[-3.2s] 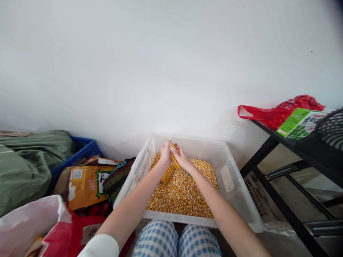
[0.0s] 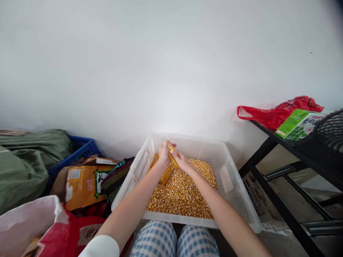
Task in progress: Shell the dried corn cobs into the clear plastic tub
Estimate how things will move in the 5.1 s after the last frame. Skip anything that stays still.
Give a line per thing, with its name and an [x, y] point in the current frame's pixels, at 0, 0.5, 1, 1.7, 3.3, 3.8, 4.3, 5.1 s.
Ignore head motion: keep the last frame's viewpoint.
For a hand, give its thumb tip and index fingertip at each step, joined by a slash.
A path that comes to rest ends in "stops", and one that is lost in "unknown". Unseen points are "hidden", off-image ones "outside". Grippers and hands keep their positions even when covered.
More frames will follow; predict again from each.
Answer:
dried yellow corn cob: [173, 156] [173, 159] [170, 156] [169, 157] [165, 153] [166, 155] [168, 156] [175, 156]
left hand: [169, 141]/[171, 144] [170, 143]/[171, 146] [166, 142]/[168, 145] [163, 142]/[166, 146] [158, 142]/[164, 143] unknown

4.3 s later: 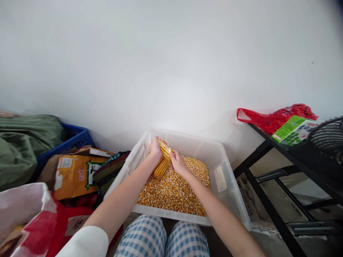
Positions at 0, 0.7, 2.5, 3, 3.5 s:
dried yellow corn cob: [165, 151] [172, 152] stops
left hand: [159, 137]/[161, 140] [173, 140]/[172, 144] unknown
right hand: [170, 153]/[169, 155] [176, 148]/[174, 149] [166, 164]/[165, 163] [167, 161]/[171, 157] [163, 163]/[165, 156]

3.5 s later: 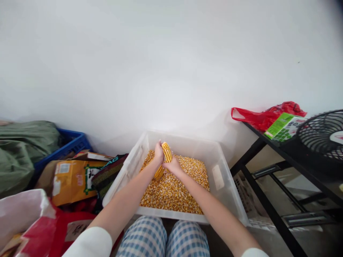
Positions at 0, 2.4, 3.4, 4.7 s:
dried yellow corn cob: [167, 153] [183, 151] [185, 153] [188, 151]
left hand: [160, 141]/[165, 145] [173, 142]/[178, 147] unknown
right hand: [161, 164]/[163, 157] [192, 139]/[191, 142] [192, 141]/[191, 144] [200, 143]/[197, 145]

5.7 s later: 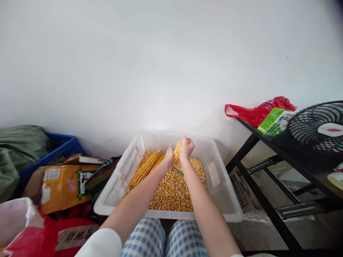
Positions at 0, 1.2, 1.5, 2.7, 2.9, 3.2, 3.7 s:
dried yellow corn cob: [178, 151] [183, 152] [187, 150] [187, 151] [184, 149] [185, 149] [186, 152]
left hand: [172, 143]/[179, 150] [179, 146]/[183, 153] [184, 160]/[185, 150] [189, 161]/[187, 154] [185, 158]/[183, 153] [184, 158]/[183, 150] [182, 159]/[180, 153]
right hand: [187, 138]/[185, 141] [190, 139]/[189, 142] [198, 141]/[194, 142] [199, 138]/[190, 142] [197, 136]/[187, 142] [200, 137]/[190, 140] [202, 145]/[194, 145]

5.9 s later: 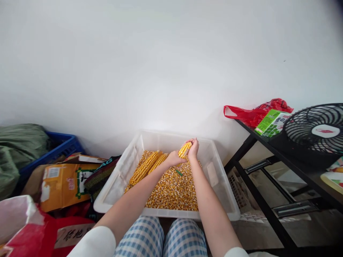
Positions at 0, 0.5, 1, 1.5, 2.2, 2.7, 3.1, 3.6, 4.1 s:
left hand: [186, 161]/[184, 158] [181, 157]/[179, 151] [186, 160]/[183, 154] [183, 161]/[181, 153] [187, 159]/[186, 154] [182, 158]/[181, 152] [183, 158]/[180, 154] [187, 160]/[184, 157] [185, 161]/[184, 162]

